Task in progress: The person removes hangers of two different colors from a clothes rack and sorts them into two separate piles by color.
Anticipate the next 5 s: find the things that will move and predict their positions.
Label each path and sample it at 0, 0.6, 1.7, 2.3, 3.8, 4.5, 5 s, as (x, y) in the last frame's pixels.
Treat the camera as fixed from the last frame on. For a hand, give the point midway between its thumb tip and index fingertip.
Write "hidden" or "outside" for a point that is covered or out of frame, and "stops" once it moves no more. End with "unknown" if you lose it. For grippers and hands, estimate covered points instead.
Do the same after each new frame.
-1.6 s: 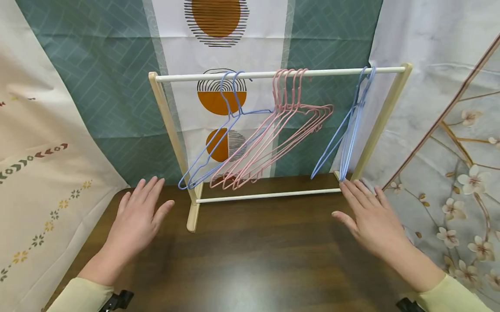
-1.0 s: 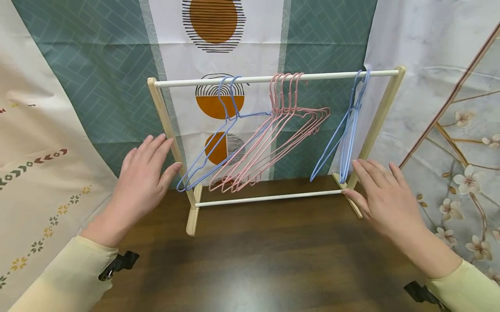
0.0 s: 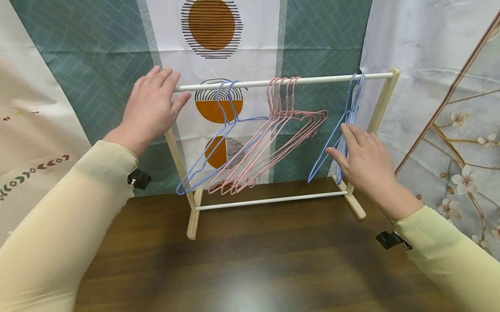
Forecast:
blue wire hanger: (348, 128) (348, 128) (344, 140) (367, 136) (360, 139) (362, 161) (373, 184)
right hand: (334, 137) (347, 116) (349, 112) (366, 104) (365, 104) (368, 128) (379, 161)

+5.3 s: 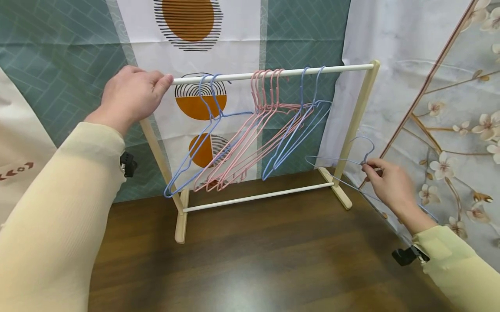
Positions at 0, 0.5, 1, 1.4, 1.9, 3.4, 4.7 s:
blue wire hanger: (366, 186) (348, 211) (333, 225) (331, 230) (331, 231) stops
blue wire hanger: (305, 130) (305, 130) (305, 130) (305, 130) (305, 130) (309, 132) (318, 133)
right hand: (362, 165) (343, 191) (327, 205) (324, 208) (324, 209) (314, 96) (316, 92)

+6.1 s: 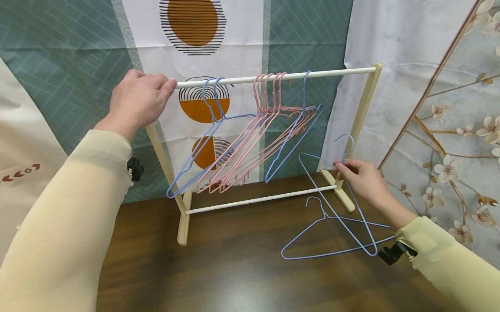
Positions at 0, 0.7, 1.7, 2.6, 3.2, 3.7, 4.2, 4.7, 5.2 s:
blue wire hanger: (343, 197) (333, 212) (336, 233) (334, 236) (332, 236) stops
right hand: (334, 166) (328, 188) (324, 204) (325, 210) (323, 210) (321, 209) (316, 165) (308, 115) (298, 106)

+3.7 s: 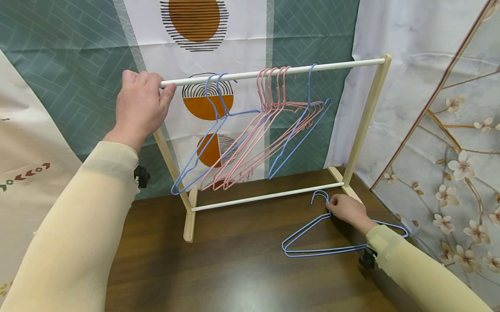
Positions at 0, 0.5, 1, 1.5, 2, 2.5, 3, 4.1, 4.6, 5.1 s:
blue notched wire hanger: (299, 133) (299, 133) (299, 133) (296, 134) (298, 135) (299, 134) (308, 136) (346, 186) (344, 200) (335, 206)
right hand: (328, 207) (322, 163) (313, 111) (303, 102) (301, 103) (304, 98) (311, 95) (333, 152) (335, 174) (332, 181)

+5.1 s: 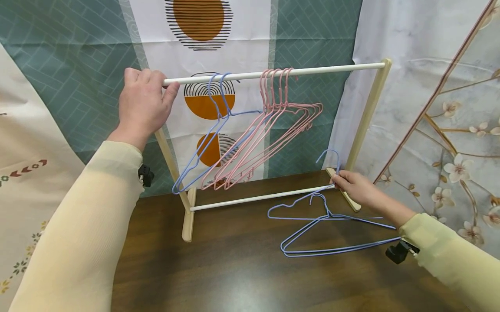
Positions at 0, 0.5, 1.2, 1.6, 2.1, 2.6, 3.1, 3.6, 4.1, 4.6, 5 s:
blue notched wire hanger: (336, 206) (340, 225) (337, 233) stops
pink wire hanger: (277, 136) (277, 136) (277, 136) (277, 136) (277, 136) (277, 136) (273, 135) (274, 133) (278, 134) (286, 157) (285, 180)
right hand: (332, 182) (333, 199) (330, 212) (326, 198) (305, 138) (285, 100) (280, 102) (282, 96) (285, 93) (293, 124) (290, 151)

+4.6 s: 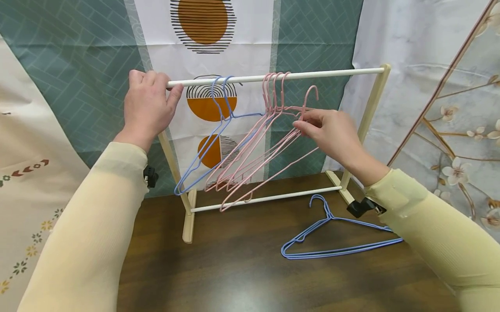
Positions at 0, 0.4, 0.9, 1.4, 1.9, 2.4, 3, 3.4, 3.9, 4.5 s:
pink wire hanger: (287, 159) (286, 181) (276, 198) (258, 224) (224, 256) (201, 273) (201, 265) stops
right hand: (294, 126) (291, 153) (279, 176) (257, 198) (221, 226) (201, 241) (201, 235) (200, 240) (210, 236) (229, 211)

